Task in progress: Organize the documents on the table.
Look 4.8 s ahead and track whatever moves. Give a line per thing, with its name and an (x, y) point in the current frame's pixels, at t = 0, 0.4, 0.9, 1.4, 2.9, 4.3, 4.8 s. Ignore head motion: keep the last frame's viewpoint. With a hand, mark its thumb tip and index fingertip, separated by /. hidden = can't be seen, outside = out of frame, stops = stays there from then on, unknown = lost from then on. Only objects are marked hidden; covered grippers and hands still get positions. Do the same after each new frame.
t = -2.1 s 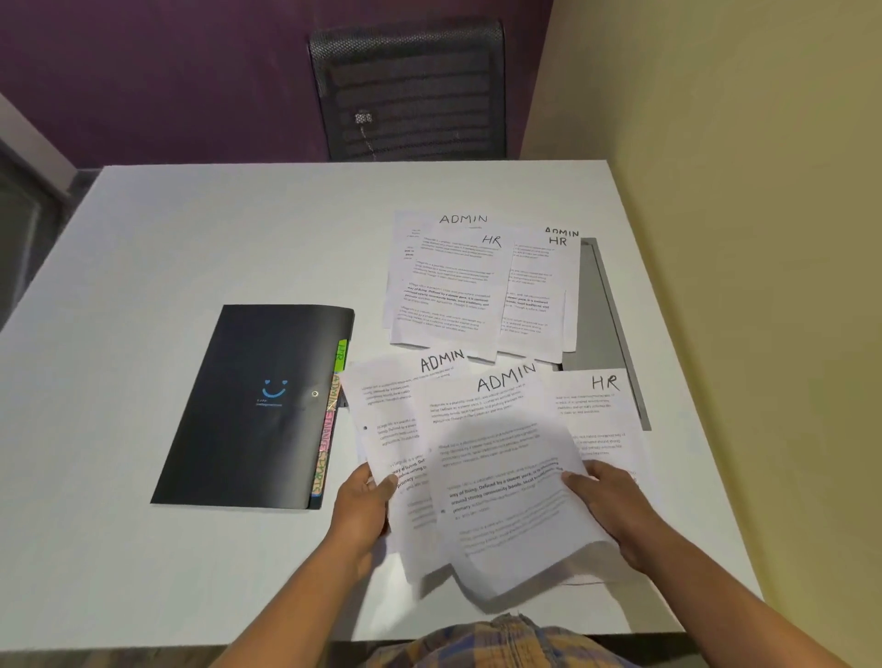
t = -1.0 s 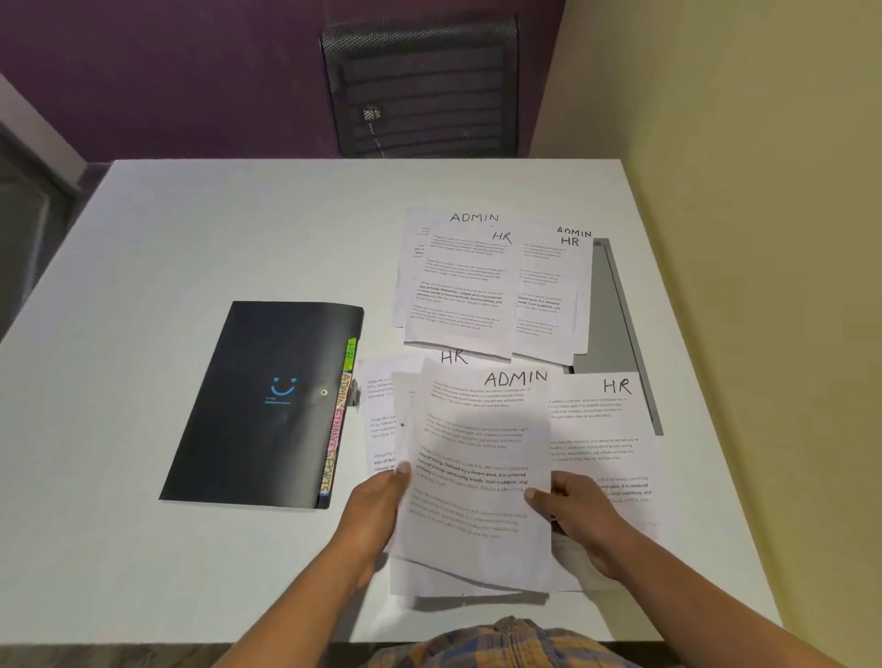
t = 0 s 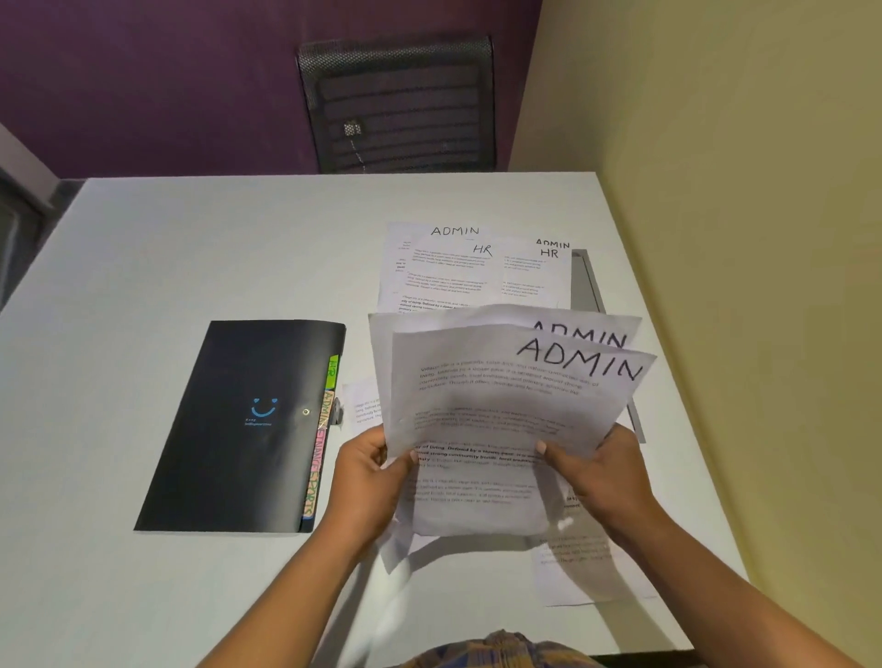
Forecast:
white sheet marked ADMIN: (496, 434) (507, 407) (479, 383) (436, 348) (421, 382) hidden hidden
white sheet marked ADMIN: (562, 269) (562, 269) (562, 269) (549, 263) (539, 348) (502, 327) (483, 290)
left hand: (414, 453)/(429, 431) (416, 427)/(427, 417) (421, 415)/(429, 406) (382, 360)/(390, 351) (403, 396)/(409, 381) (440, 397)/(438, 370) (435, 381)/(437, 385)
right hand: (534, 447)/(547, 418) (531, 423)/(542, 405) (521, 411)/(519, 398) (557, 330)/(554, 342) (617, 418)/(603, 418) (523, 401)/(537, 372) (532, 397)/(529, 391)

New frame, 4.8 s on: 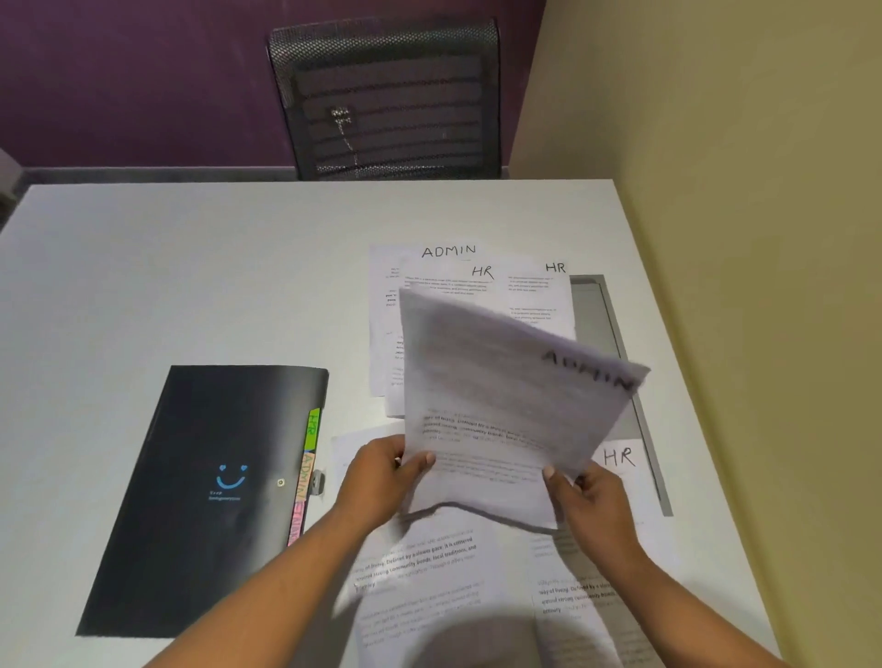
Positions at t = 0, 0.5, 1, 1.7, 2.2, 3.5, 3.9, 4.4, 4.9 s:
white sheet marked ADMIN: (496, 413) (514, 376) (515, 394) (510, 417) (605, 371) (503, 440) (491, 447) hidden hidden
white sheet marked ADMIN: (386, 317) (386, 317) (385, 307) (438, 242) (509, 544) (466, 614) (490, 616) (515, 524) (515, 514)
left hand: (430, 452)/(432, 454) (384, 358)/(360, 358) (383, 327)/(370, 354) (357, 354)/(381, 352) (381, 537)/(404, 575) (339, 573)/(365, 546) (376, 596)/(373, 543) (407, 544)/(419, 533) (404, 537)/(417, 523)
right hand: (545, 472)/(542, 469) (551, 433)/(546, 423) (557, 452)/(549, 442) (558, 472)/(552, 467) (571, 546)/(557, 549) (550, 605)/(535, 571) (553, 598)/(538, 564) (570, 549)/(575, 537) (572, 546)/(593, 545)

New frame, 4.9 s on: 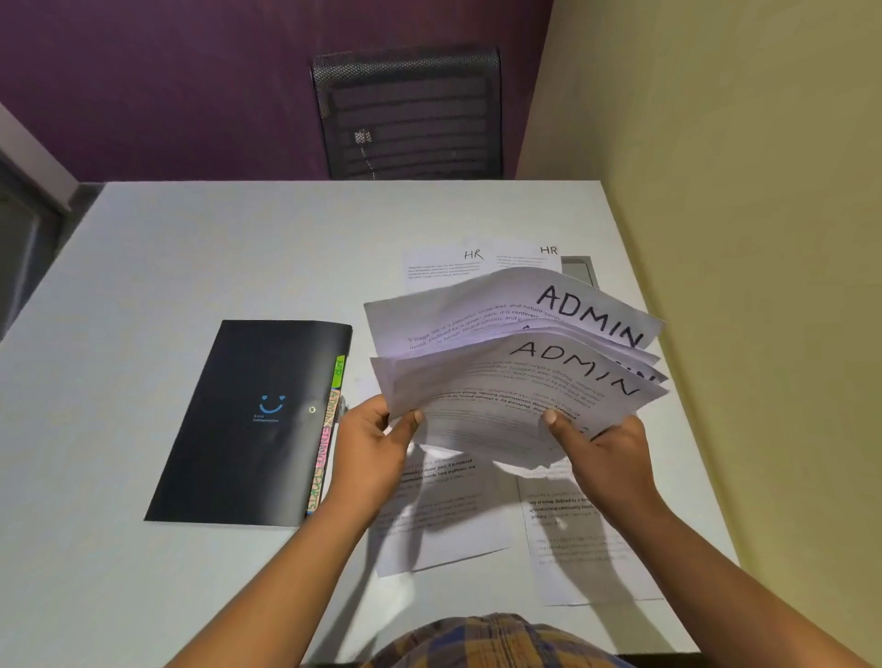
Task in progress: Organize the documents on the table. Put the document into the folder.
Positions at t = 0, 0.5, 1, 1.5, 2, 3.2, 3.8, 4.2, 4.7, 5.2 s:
black folder with blue smiley: (256, 419) (256, 419) (256, 419) (256, 419) (256, 419) (244, 402) (243, 402) (231, 400) (247, 396) (248, 398)
white sheet marked ADMIN: (503, 399) (492, 413) (477, 444) (460, 407) (429, 456) (386, 448) (322, 376) (275, 397) (284, 384) (294, 385)
left hand: (417, 412)/(427, 391) (425, 411)/(433, 398) (415, 443)/(429, 417) (392, 429)/(395, 429) (356, 464)/(345, 456) (265, 459)/(233, 407) (250, 469)/(235, 406) (255, 468)/(233, 403) (270, 466)/(245, 393) (304, 463)/(276, 392)
right hand: (545, 414)/(559, 405) (538, 414)/(544, 401) (532, 434)/(526, 431) (517, 427)/(516, 449) (496, 449)/(485, 448) (456, 461)/(447, 452) (387, 392)/(374, 403) (325, 392)/(323, 404) (310, 405)/(310, 384) (335, 404)/(335, 394)

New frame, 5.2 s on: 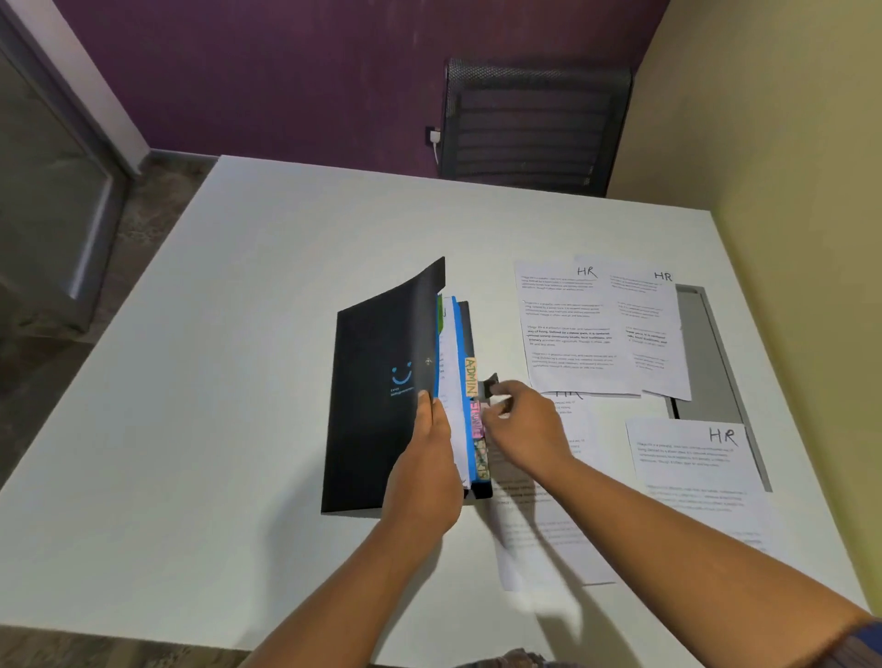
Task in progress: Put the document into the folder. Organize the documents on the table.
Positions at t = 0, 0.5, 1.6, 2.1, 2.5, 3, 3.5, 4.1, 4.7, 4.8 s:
white sheet marked HR: (544, 503) (544, 503) (551, 482) (573, 494) (599, 483) (571, 405) (667, 343) hidden hidden hidden
white sheet marked HR: (703, 496) (703, 496) (706, 526) (724, 523) (778, 486) (674, 490) (686, 435) (652, 481) (597, 386) (582, 372)
left hand: (456, 466)/(435, 391) (472, 499)/(457, 448) (532, 501)/(526, 509) (555, 516)/(559, 501) (577, 513)/(583, 490) (605, 462)/(628, 472) (606, 457)/(637, 450) (580, 468)/(602, 448) (538, 375)/(548, 369) (528, 364)/(538, 357)
right hand: (488, 409)/(488, 399) (663, 545)/(659, 539) (770, 562)/(802, 546) (790, 557)/(790, 562) (848, 534)/(838, 527) (722, 507)/(713, 494) (728, 477)/(743, 465) (693, 475)/(699, 473) (671, 349)/(657, 361) (651, 345)/(647, 346)

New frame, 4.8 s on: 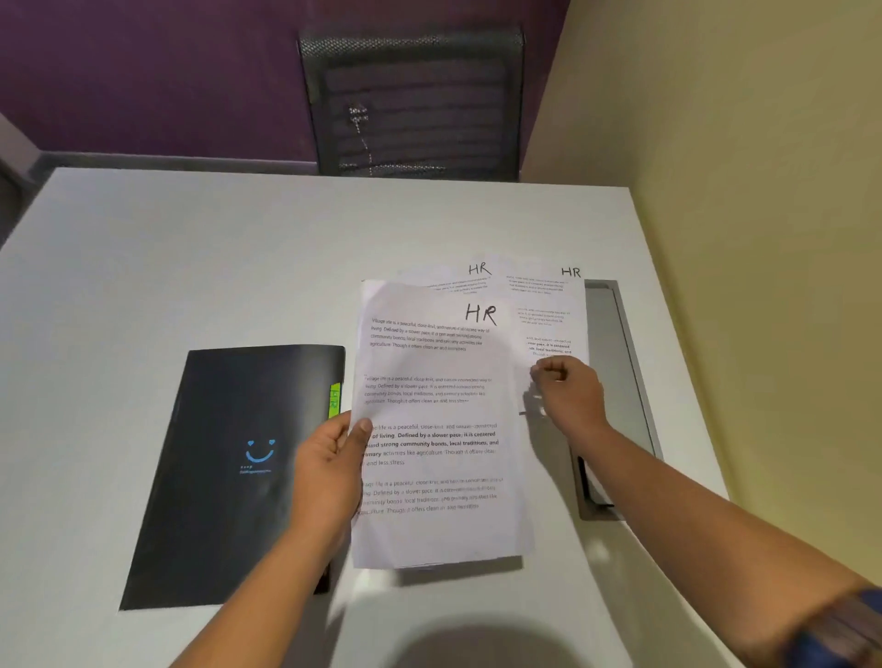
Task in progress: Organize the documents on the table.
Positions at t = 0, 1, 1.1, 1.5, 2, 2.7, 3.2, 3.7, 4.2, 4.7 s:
white sheet marked HR: hidden hidden hidden hidden (364, 394) (356, 424) hidden hidden hidden hidden
white sheet marked HR: (438, 424) (399, 405) (396, 407) (390, 415) hidden hidden hidden hidden hidden hidden
white sheet marked HR: (448, 278) (523, 337) (526, 338) (573, 334) (517, 468) (590, 527) (498, 567) (518, 540) (522, 555) (541, 587)
white sheet marked HR: (549, 320) (575, 267) (577, 261) (656, 239) (415, 367) (426, 485) (634, 501) (722, 513) hidden hidden
left hand: (367, 424)/(381, 413) (333, 402)/(346, 397) (331, 404)/(345, 398) (320, 414)/(337, 407) (377, 445)/(400, 432) (388, 502)/(392, 466) (398, 512)/(404, 470) (447, 532)/(464, 504) (467, 523)/(462, 491) (458, 535)/(463, 527)
right hand: (536, 370)/(535, 371) (547, 374)/(561, 379) (557, 376)/(561, 377) (590, 378)/(595, 373) (559, 499)/(555, 480) (629, 551)/(618, 513) (551, 564)/(550, 547) (578, 520)/(592, 499) (557, 532)/(569, 499) (609, 581)/(607, 528)

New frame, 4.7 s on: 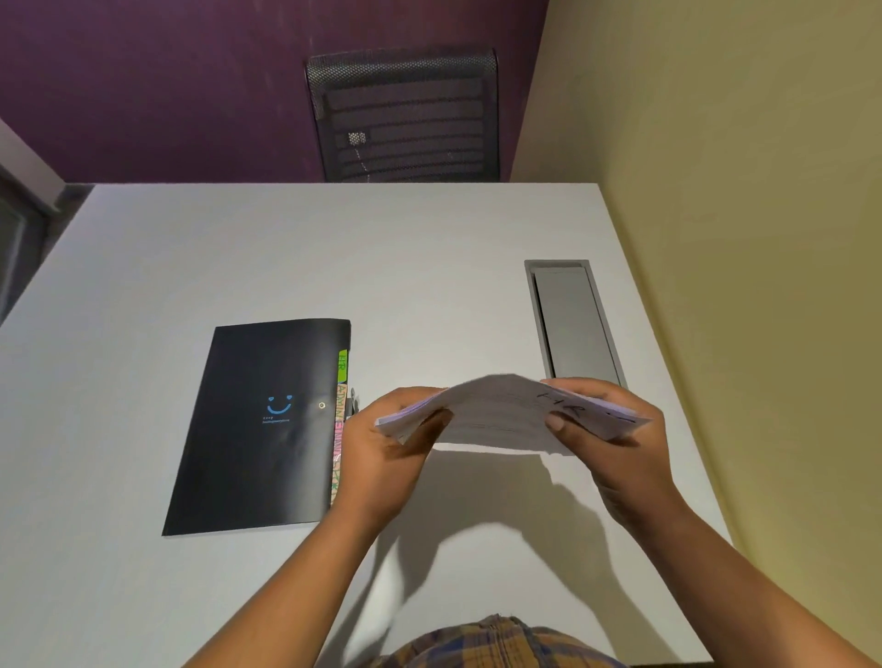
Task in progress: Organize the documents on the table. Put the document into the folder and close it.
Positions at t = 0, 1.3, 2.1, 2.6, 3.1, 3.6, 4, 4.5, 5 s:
black folder with blue smiley: (265, 421) (265, 421) (265, 421) (265, 421) (297, 421) (383, 410) (395, 408) (407, 408) (426, 412)
white sheet marked HR: (499, 410) (481, 418) (479, 433) (492, 445) (496, 410) (503, 387) (478, 401) (464, 405) hidden
left hand: (444, 410)/(446, 398) (401, 468)/(402, 495) (328, 475)/(299, 459) (330, 482)/(278, 451) (333, 457)/(318, 432) (408, 456)/(412, 427) (423, 453)/(433, 436) (437, 446)/(443, 420) (488, 449)/(473, 418)
right hand: (552, 416)/(552, 385) (529, 419)/(525, 415) (533, 449)/(528, 451) (545, 461)/(538, 459) (548, 429)/(540, 432) (553, 407)/(541, 411) (509, 401)/(502, 398) (468, 410)/(486, 401) (490, 425)/(485, 426)

